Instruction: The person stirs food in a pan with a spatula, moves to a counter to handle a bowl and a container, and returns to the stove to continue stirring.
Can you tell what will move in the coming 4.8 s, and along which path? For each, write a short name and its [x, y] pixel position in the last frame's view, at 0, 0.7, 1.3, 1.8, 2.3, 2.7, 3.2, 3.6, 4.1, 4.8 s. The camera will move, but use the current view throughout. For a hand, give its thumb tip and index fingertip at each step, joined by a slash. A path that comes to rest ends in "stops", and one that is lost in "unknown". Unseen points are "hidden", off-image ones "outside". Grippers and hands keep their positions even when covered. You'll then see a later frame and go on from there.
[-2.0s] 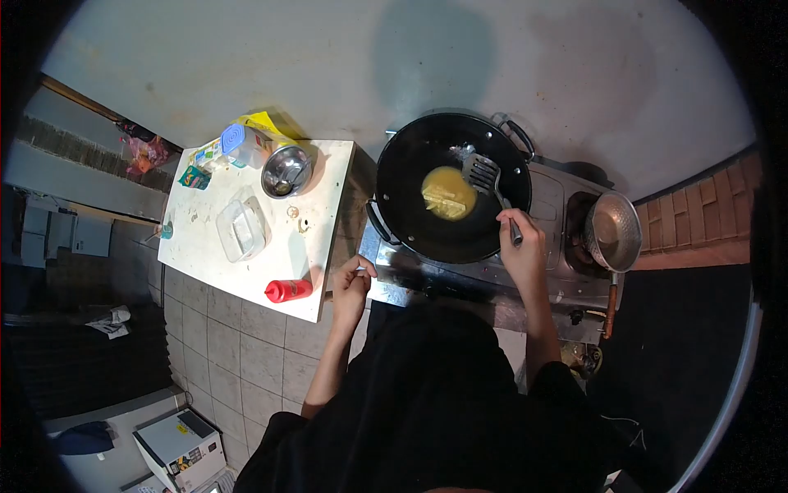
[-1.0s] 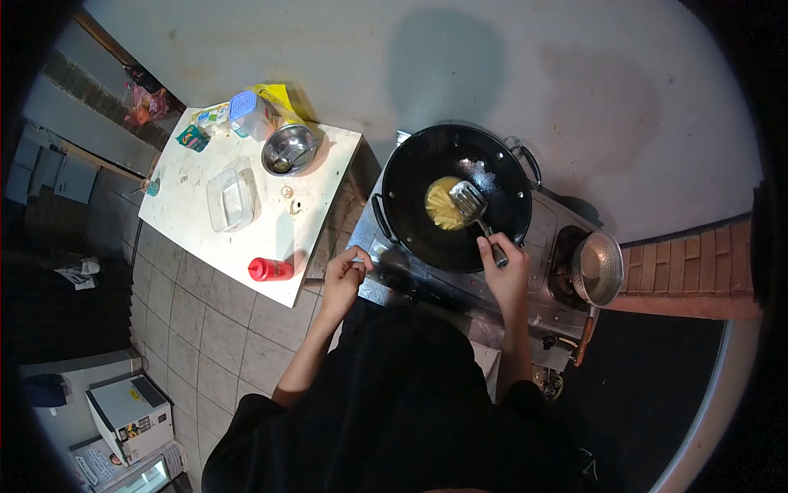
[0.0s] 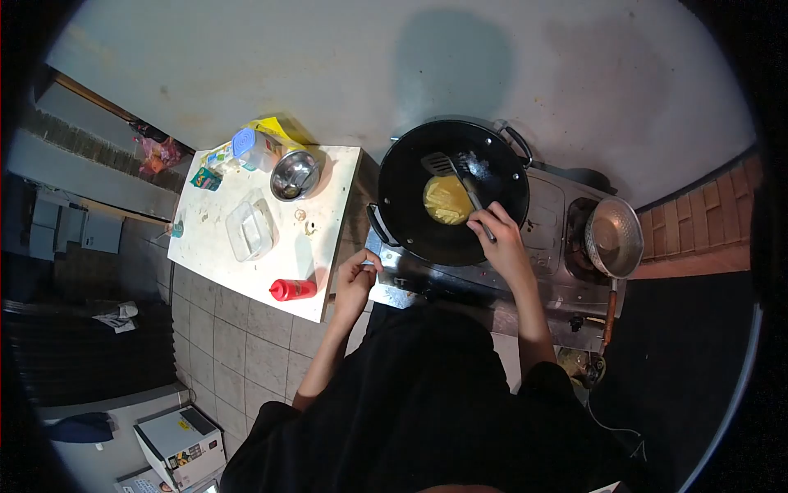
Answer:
slotted metal spatula: [459, 177] [490, 191] [478, 202] [471, 215] [473, 198] [484, 188] [473, 198] [470, 206] [465, 215] [458, 198]
potato strips: [447, 202] [447, 202] [446, 205] [438, 214] [437, 207] [436, 204] [442, 203] [440, 206] [435, 216] [443, 207]
left hand: [367, 277]/[380, 271] [379, 288]/[391, 282] [375, 285]/[388, 278] [366, 265]/[364, 248] [361, 258]/[360, 245] [354, 259]/[346, 237] [369, 255]/[357, 226] [375, 250]/[366, 223] [372, 248]/[370, 224] [360, 251]/[363, 233]
right hand: [473, 225]/[476, 220] [504, 221]/[507, 220] [493, 224]/[495, 228] [492, 233]/[494, 238] [494, 231]/[496, 234] [503, 220]/[505, 224] [491, 217]/[493, 223] [488, 225]/[490, 228] [490, 233]/[492, 240] [477, 243]/[480, 242]

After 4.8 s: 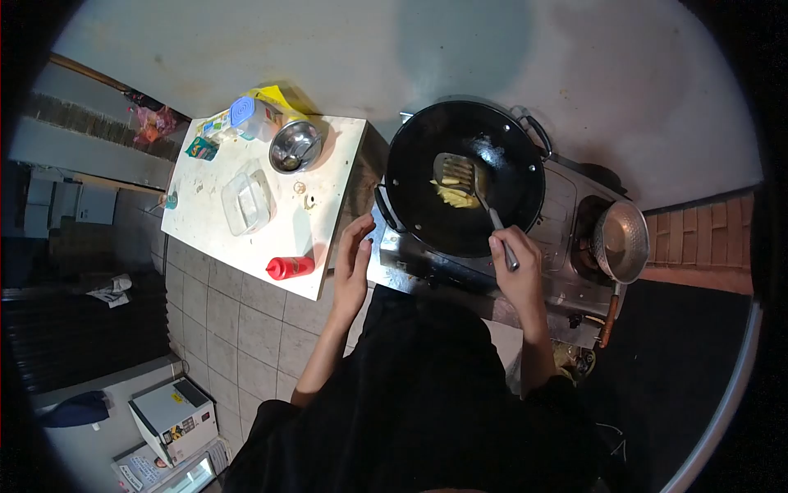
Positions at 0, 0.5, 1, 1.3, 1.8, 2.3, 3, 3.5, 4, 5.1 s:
slotted metal spatula: [477, 190] [481, 206] [470, 236] [485, 253] [492, 239] [490, 211] [462, 212] [463, 198] [467, 188] [495, 171]
potato strips: [456, 194] [453, 185] [453, 185] [453, 185] [453, 185] [453, 185] [453, 185] [446, 177] stops
left hand: [367, 239]/[370, 218] [332, 258]/[339, 251] [337, 200]/[337, 224] [356, 187]/[357, 217] [371, 193]/[361, 222] [383, 203]/[369, 228] [380, 194]/[364, 216] [377, 192]/[361, 211] [377, 186]/[365, 203] [379, 186]/[369, 205]
right hand: [493, 240]/[496, 238] [499, 263]/[501, 258] [512, 283]/[500, 296] [520, 300]/[511, 308] [502, 246]/[509, 243] [477, 201]/[496, 212] [474, 203]/[487, 212] [476, 193]/[484, 199] [480, 198]/[483, 202] [495, 215]/[497, 211]

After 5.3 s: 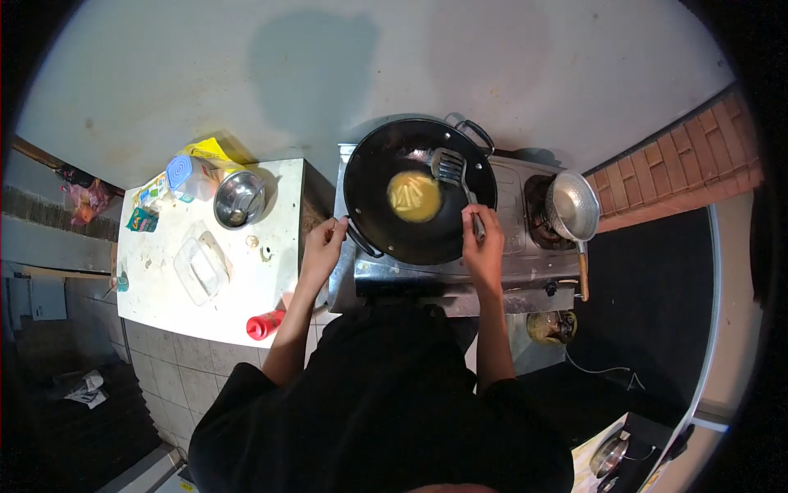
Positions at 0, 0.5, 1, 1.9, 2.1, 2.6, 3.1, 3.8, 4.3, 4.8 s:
slotted metal spatula: [462, 181] [444, 210] [424, 213] [457, 200] [444, 207] [442, 201] [451, 198] [425, 172] [431, 199] [476, 187]
potato strips: [410, 195] [404, 199] [387, 206] [408, 201] stops
left hand: [345, 219]/[339, 240] [337, 228]/[339, 226] [340, 233]/[343, 227] [343, 230]/[342, 222] [344, 232]/[343, 224] [353, 237]/[339, 218] [351, 236]/[339, 218] [347, 243]/[338, 224] [347, 244]/[338, 227] [338, 229]/[338, 223]
right hand: [469, 214]/[469, 212] [454, 230]/[456, 236] [441, 246]/[441, 249] [466, 225]/[467, 230] [452, 230]/[454, 234] [456, 230]/[457, 234] [467, 228]/[467, 231] [446, 218]/[441, 212] [454, 236]/[450, 231] [496, 159]/[499, 158]

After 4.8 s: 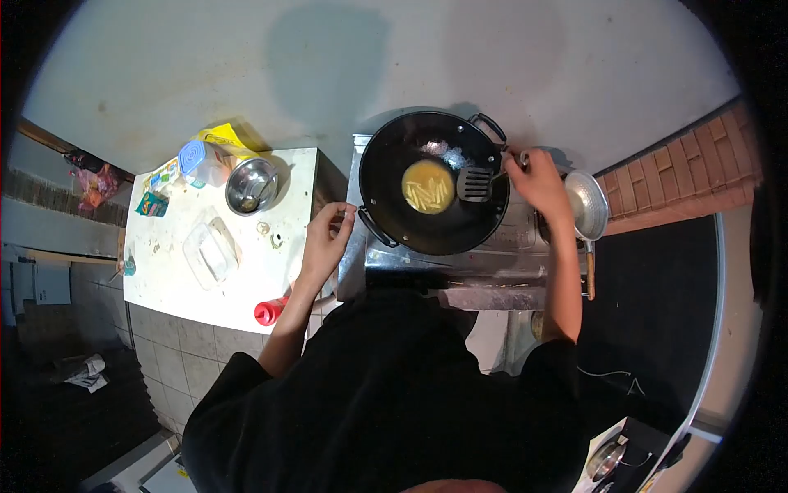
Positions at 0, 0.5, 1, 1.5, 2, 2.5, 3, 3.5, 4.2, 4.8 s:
slotted metal spatula: [490, 180] [464, 177] [446, 172] [487, 179] [451, 187] [455, 170] [485, 169] [444, 180] [489, 186] [445, 179]
potato strips: [427, 192] [423, 193] [410, 194] [424, 195] [415, 188] [412, 185] [423, 186] [409, 188] [425, 190] [408, 189]
left hand: [352, 216]/[353, 210] [325, 239]/[342, 227] [331, 238]/[349, 226] [336, 242]/[354, 229] stops
right hand: [510, 153]/[513, 152] [484, 153]/[486, 165] [461, 169]/[458, 173] [497, 157]/[498, 163] [477, 166]/[473, 181] [478, 162]/[476, 165] [503, 154]/[502, 151] [472, 170]/[473, 180] [507, 159]/[506, 169] [473, 170]/[472, 180]

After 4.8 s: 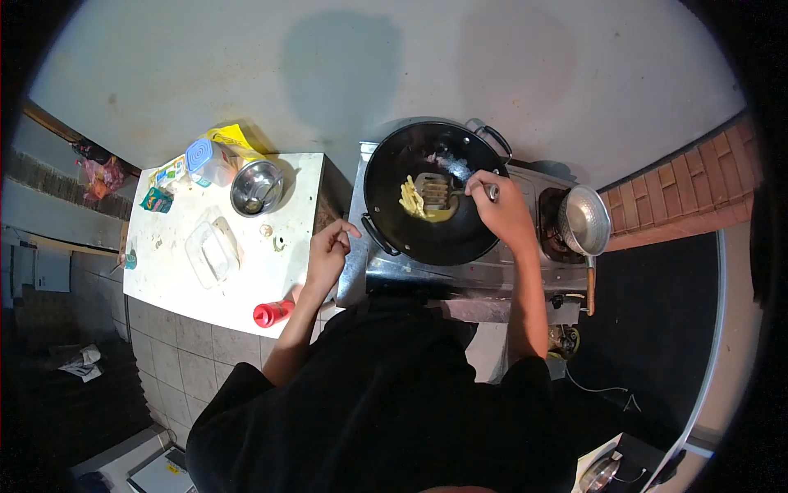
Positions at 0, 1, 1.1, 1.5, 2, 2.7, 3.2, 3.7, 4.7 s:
slotted metal spatula: [449, 190] [466, 209] [466, 210] [482, 189] [475, 190] [467, 194] [458, 193] [488, 202] [486, 202]
potato strips: [412, 198] [425, 202] [427, 201] [430, 199] [430, 199] [425, 204] [430, 205] stops
right hand: [477, 182]/[476, 192] [488, 194]/[488, 203] [490, 197]/[489, 207] [504, 198]/[501, 201] [497, 210]/[493, 211] [486, 220]/[484, 224] [480, 216]/[479, 218] [502, 216]/[502, 219] [504, 216]/[503, 223]

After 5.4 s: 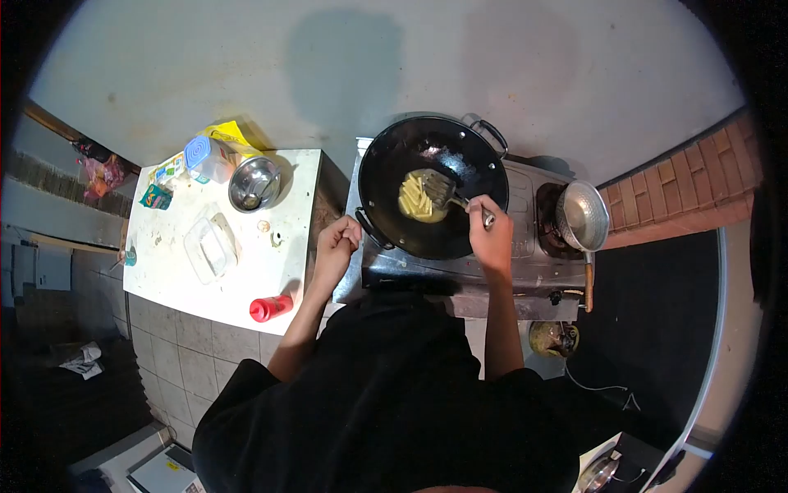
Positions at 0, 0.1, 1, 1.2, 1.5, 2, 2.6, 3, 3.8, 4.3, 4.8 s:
slotted metal spatula: [452, 197] [454, 193] [472, 201] [447, 190] [447, 180] [484, 178] [445, 170] [469, 172] [431, 177] [465, 173] [455, 185]
potato strips: [417, 197] [415, 197] [421, 196] [413, 193] [409, 189] [418, 192] [410, 192] [417, 192] [399, 190] [418, 195] [418, 191]
right hand: [477, 201]/[475, 208] [478, 201]/[476, 207] [494, 165]/[497, 179] [478, 168]/[478, 184] [465, 165]/[469, 176] [494, 152]/[497, 156] [465, 153]/[474, 166] [482, 151]/[486, 152] [453, 161]/[454, 172] [484, 151]/[484, 156] [488, 166]/[486, 177]

